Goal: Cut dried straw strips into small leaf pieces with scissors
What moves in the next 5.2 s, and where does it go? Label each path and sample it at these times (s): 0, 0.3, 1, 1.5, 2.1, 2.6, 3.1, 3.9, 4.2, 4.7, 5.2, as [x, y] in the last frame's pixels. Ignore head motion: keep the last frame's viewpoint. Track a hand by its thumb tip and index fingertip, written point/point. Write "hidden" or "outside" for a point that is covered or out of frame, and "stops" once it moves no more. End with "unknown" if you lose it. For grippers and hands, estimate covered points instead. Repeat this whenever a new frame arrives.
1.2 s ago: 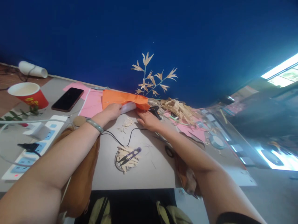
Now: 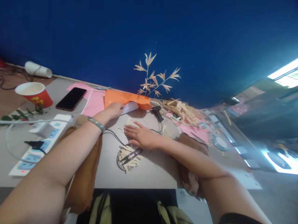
bunch of tiny straw scraps: [126, 127] [127, 126] [128, 124] [130, 123] [129, 124] [129, 125] [128, 124] [125, 122] [128, 121] hidden hidden
right hand: [129, 142]/[123, 133] [116, 139]/[114, 128] [126, 143]/[121, 132] [131, 134]/[131, 124] [128, 127]/[126, 118] [136, 125]/[135, 124] [128, 130]/[128, 121] [125, 125]/[126, 125] [129, 121]/[130, 121] [202, 121]/[203, 125] unknown

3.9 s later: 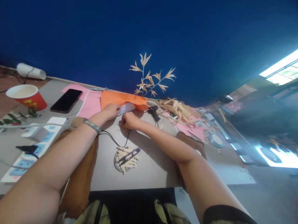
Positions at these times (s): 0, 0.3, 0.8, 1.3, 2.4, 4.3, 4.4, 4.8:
right hand: [122, 125]/[123, 126] [126, 122]/[126, 122] [196, 119]/[198, 123] unknown

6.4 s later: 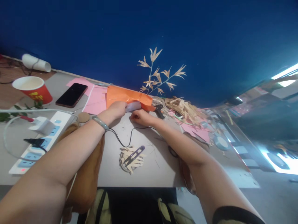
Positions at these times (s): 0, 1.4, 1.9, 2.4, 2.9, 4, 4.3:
orange paper sheet: [129, 97] [129, 106] [127, 105] [129, 107] [129, 107] [129, 107] [129, 105]
left hand: [124, 109]/[125, 110] [133, 119]/[135, 114] [129, 117]/[130, 119] [129, 118]/[128, 121] [127, 122]/[130, 118] [126, 122]/[126, 119] [127, 117]/[126, 116]
right hand: [132, 120]/[131, 120] [232, 141]/[226, 139] [174, 131]/[174, 128] [171, 129]/[172, 129] [175, 123]/[174, 122] [172, 123]/[172, 126] [171, 126]/[171, 128]

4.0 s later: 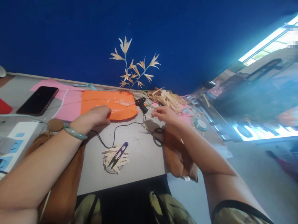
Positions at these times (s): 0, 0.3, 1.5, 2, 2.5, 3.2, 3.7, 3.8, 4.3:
left hand: [108, 121]/[108, 118] [108, 116]/[108, 115] [105, 102]/[106, 104] [108, 100]/[110, 99] [121, 125]/[121, 128] [116, 120]/[117, 120] [125, 121]/[124, 123] [124, 121]/[123, 123] [126, 119]/[124, 120]
right hand: [152, 115]/[153, 117] [153, 118]/[153, 119] [130, 118]/[128, 117] [140, 107]/[138, 101] [142, 110]/[139, 107] [143, 109]/[141, 110] [149, 106]/[148, 106] [151, 109]/[147, 104] [149, 125]/[146, 127]

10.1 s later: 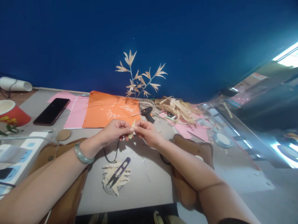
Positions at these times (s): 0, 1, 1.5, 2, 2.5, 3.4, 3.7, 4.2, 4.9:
orange paper sheet: [113, 110] [113, 117] [112, 117] [114, 120] [114, 119] [114, 120] stops
left hand: [136, 129]/[130, 134] [121, 126]/[120, 130] [117, 123]/[118, 126] [116, 121]/[117, 123] [116, 121]/[117, 123] [115, 120]/[117, 122] [115, 120]/[116, 121] [116, 122]/[115, 119] [114, 123]/[114, 120]
right hand: [133, 127]/[136, 129] [130, 136]/[130, 136] [139, 126]/[140, 125] [130, 138]/[131, 138] [133, 128]/[136, 131] [136, 129]/[139, 128] [138, 123]/[142, 120] [136, 122]/[138, 121] [140, 120]/[143, 115]

